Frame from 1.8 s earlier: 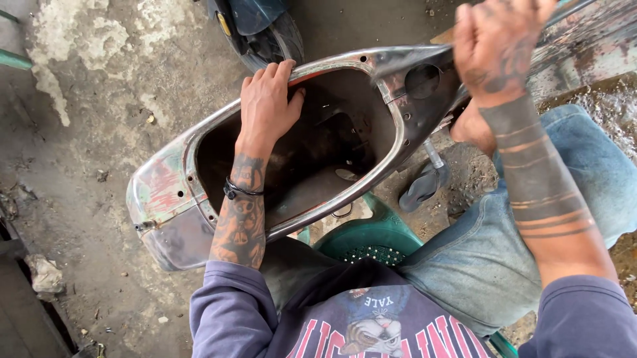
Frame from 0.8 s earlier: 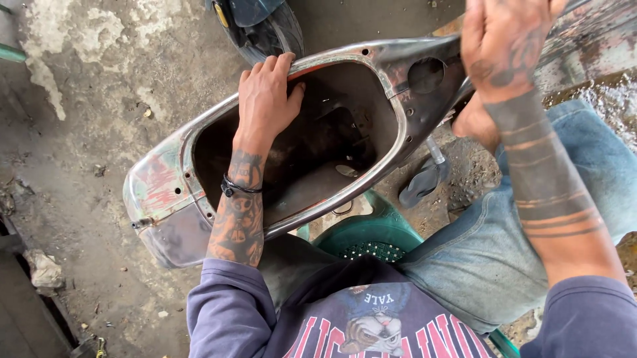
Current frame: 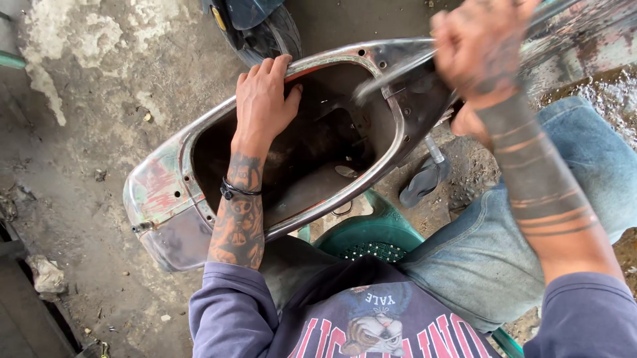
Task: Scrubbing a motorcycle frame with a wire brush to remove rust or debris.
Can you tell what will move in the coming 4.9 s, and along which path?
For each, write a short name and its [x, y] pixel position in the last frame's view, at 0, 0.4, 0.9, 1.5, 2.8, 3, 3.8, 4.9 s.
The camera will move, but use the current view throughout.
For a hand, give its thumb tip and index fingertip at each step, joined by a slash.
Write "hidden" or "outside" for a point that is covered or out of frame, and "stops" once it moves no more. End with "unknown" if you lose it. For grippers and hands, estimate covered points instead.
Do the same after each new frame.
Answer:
wire brush with red handle: [434, 54] [408, 81] [448, 47] [463, 48] [454, 44] [408, 90] [399, 97] [454, 34]
right hand: [444, 41]/[454, 54] [422, 47]/[438, 61] [459, 27]/[468, 43] [480, 29]/[481, 40] [460, 28]/[465, 41] [424, 52]/[437, 63] [414, 56]/[430, 70] [452, 15]/[461, 36]

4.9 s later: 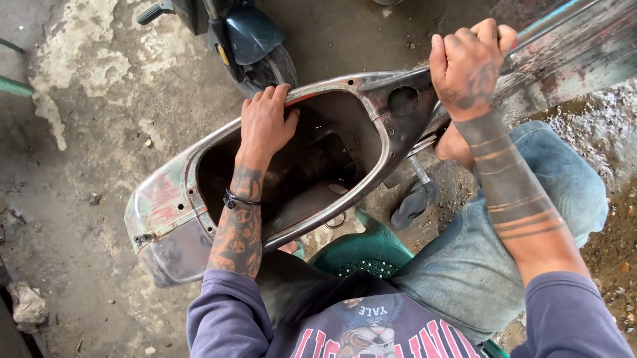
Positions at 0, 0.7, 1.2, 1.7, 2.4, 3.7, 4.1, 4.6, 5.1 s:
wire brush with red handle: [434, 70] [406, 90] [419, 82] [381, 117] [400, 107] [417, 87] [423, 81] [408, 99] [389, 122]
right hand: [431, 54]/[440, 71] [407, 74]/[418, 83] [426, 65]/[434, 77] [395, 86]/[407, 96] [408, 91]/[420, 97] [419, 87]/[431, 96] [415, 83]/[432, 97] [414, 89]/[426, 96] [399, 100]/[411, 104]

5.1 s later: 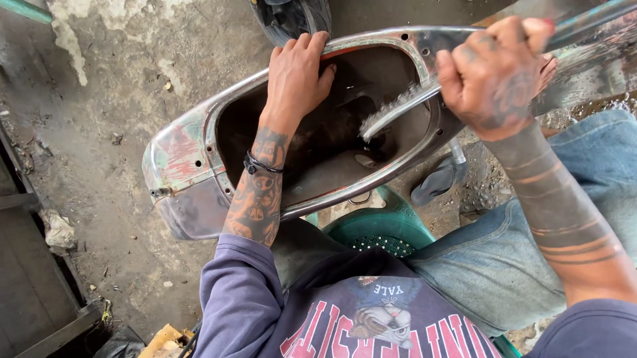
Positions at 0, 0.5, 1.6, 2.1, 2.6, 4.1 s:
wire brush with red handle: [441, 87] [465, 69] [450, 81] [451, 72] hidden [458, 83]
left hand: [330, 68]/[323, 35] [332, 68]/[326, 35] [330, 68]/[324, 36] [329, 68]/[323, 35] [384, 92]/[381, 42] [335, 48]/[308, 66]
right hand: [460, 60]/[472, 67] [489, 46]/[502, 60] [469, 54]/[481, 64] [472, 50]/[493, 50] unknown

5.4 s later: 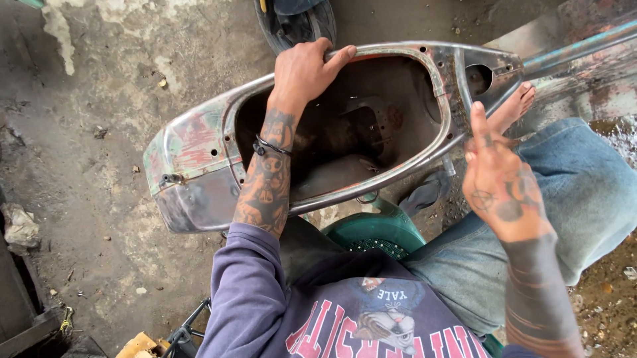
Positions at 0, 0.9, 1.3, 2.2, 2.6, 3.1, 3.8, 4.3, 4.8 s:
wire brush with red handle: [473, 121] [459, 42] [474, 98] [467, 42] [459, 56] [462, 75] [459, 47] [469, 74] [479, 114]
right hand: [473, 152]/[478, 98] [457, 84]/[468, 26] [473, 133]/[484, 75] [464, 77]/[477, 12] [460, 94]/[467, 34] [458, 108]/[469, 49] [453, 88]/[470, 24] [463, 104]/[482, 45] [472, 141]/[490, 85]

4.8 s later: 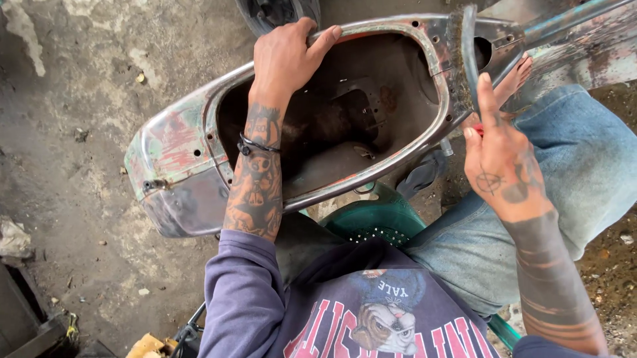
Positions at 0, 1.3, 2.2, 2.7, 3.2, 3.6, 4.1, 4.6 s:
wire brush with red handle: [476, 97] [479, 99] [465, 38] [472, 83] outside [445, 4] outside [543, 35]
right hand: [469, 127]/[487, 66] [477, 130]/[494, 72] [461, 81]/[480, 10] [474, 121]/[483, 59] [450, 43]/outside [451, 43]/outside [507, 25]/outside [557, 45]/[549, 26]

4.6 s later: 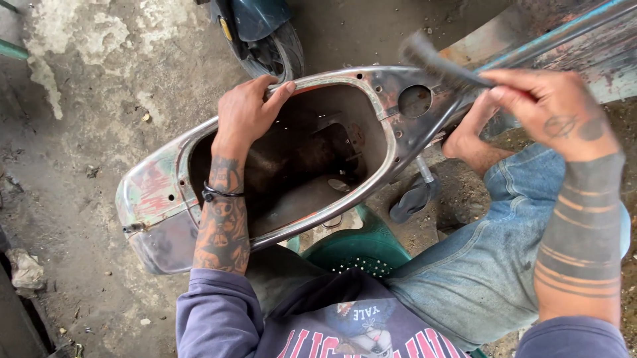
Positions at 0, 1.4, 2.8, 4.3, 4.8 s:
wire brush with red handle: [483, 82] [468, 110] [494, 89] [509, 85] [471, 106]
right hand: [496, 91]/[488, 73] [486, 115]/[483, 105] [509, 112]/[509, 98] [506, 110]/[505, 100] [494, 113]/[497, 101]

